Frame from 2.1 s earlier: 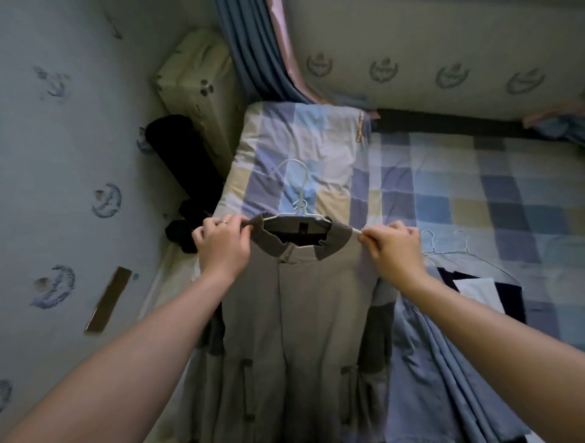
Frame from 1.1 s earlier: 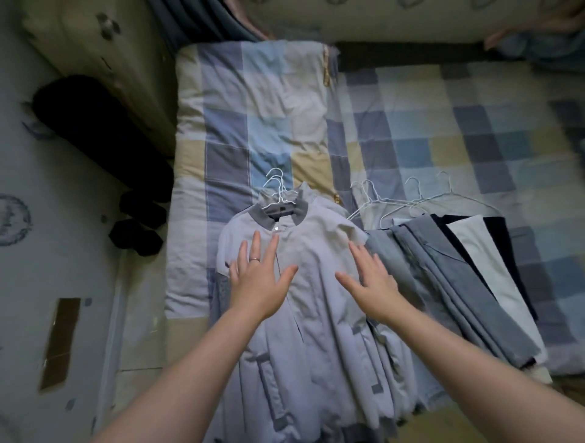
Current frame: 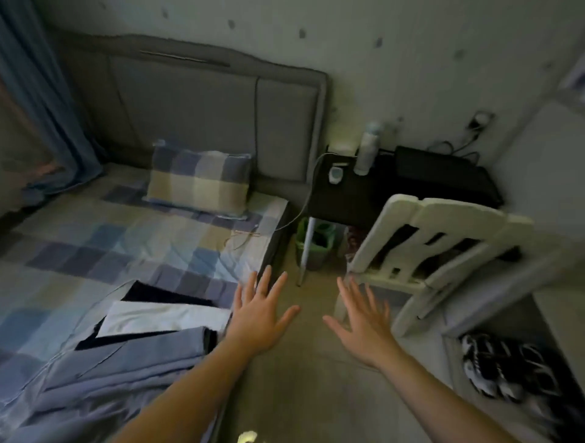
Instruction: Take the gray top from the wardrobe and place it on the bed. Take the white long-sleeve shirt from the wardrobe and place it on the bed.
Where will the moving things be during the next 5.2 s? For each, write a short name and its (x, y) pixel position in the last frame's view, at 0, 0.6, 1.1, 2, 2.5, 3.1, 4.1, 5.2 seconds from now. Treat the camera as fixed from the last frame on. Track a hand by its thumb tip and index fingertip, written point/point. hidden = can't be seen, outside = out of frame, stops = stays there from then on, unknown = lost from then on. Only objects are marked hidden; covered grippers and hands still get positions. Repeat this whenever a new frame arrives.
left hand: (300, 302)/(286, 268) (576, 280)/(578, 258) outside unknown
right hand: (324, 313)/(341, 274) outside outside unknown

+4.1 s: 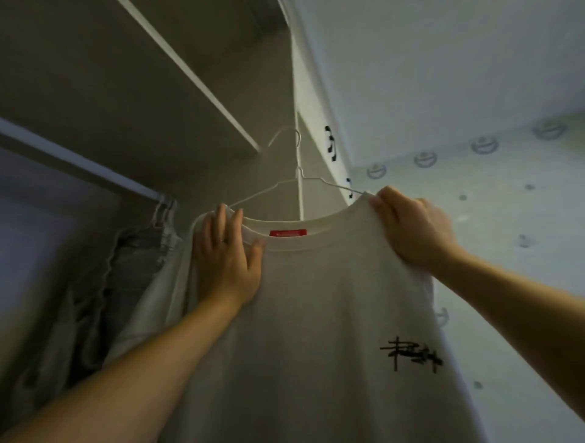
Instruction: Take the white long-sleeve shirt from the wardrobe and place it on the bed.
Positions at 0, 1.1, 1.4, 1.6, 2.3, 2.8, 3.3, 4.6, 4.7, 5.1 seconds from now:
white long-sleeve shirt on hanger: (315, 338) outside outside outside outside outside outside outside outside hidden
left hand: (257, 238)/(238, 214) outside outside outside outside outside outside unknown
right hand: (374, 196)/(378, 199) outside outside outside outside unknown

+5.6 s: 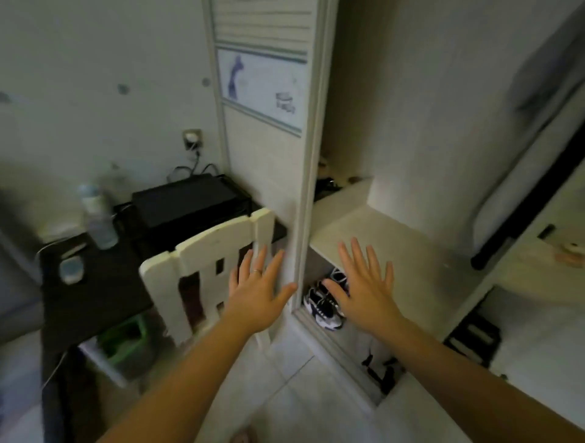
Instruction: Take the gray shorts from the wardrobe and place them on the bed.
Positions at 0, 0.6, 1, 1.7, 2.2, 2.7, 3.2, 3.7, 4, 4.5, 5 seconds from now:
gray elastic-waist shorts on hanger: (548, 68) (548, 68) (548, 68) outside outside outside outside outside outside hidden hidden
left hand: (295, 280)/(280, 246) (397, 82)/(411, 51) outside outside outside outside outside outside outside unknown
right hand: (327, 277)/(342, 240) (420, 75)/(460, 26) outside outside outside outside outside outside unknown

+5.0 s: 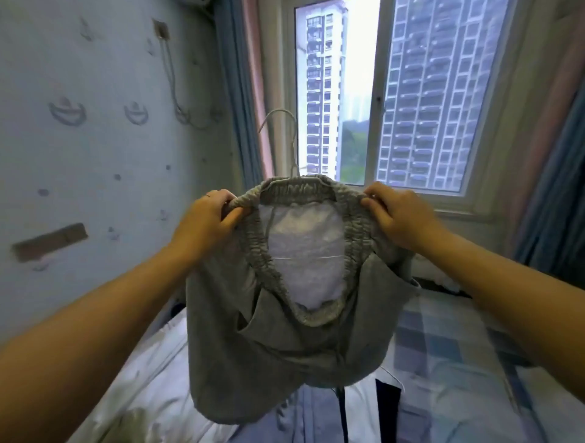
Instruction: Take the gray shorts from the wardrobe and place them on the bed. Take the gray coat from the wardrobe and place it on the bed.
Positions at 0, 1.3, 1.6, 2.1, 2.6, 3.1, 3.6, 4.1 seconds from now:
gray elastic-waist shorts on hanger: (297, 301) outside outside outside outside outside hidden hidden
left hand: (244, 207)/(235, 209) (439, 411)/(429, 412) (432, 405)/(425, 405) (444, 424)/(435, 406) (413, 392)/(410, 371) outside/(491, 430) unknown
right hand: (363, 198)/(364, 199) outside outside outside/(501, 435) (450, 417)/(474, 414) outside unknown

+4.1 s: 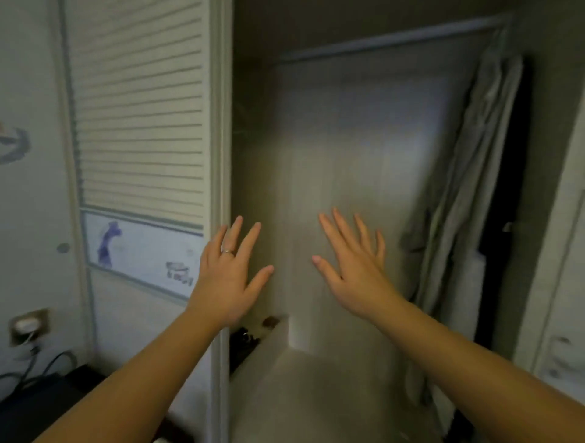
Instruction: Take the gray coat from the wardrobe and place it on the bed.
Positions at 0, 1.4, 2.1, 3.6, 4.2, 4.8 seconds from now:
gray shorts with white drawstring on hanger: (452, 183) (445, 167) (439, 161) hidden hidden hidden
left hand: (272, 264)/(256, 222) (461, 123)/(465, 100) (430, 125)/(436, 100) unknown
right hand: (315, 254)/(323, 210) (465, 86)/(483, 77) (460, 65)/(466, 71) unknown

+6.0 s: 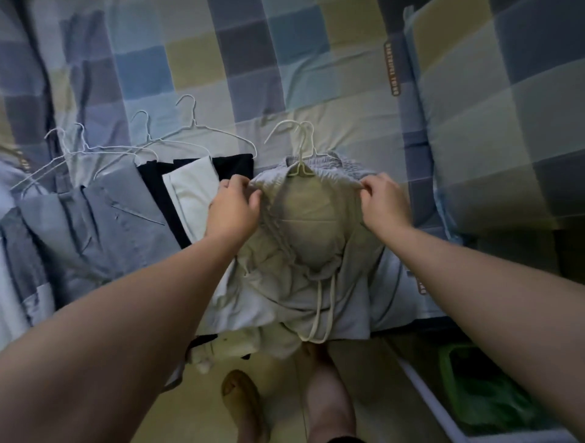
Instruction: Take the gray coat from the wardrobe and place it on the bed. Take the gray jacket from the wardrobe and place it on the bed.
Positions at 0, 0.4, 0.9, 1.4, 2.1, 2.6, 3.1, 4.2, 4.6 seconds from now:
left hand: (257, 191)/(249, 184) (281, 227)/(267, 196) (257, 307)/(250, 243) outside unknown
right hand: (361, 189)/(358, 187) (346, 231)/(362, 201) (323, 296)/(365, 246) outside unknown

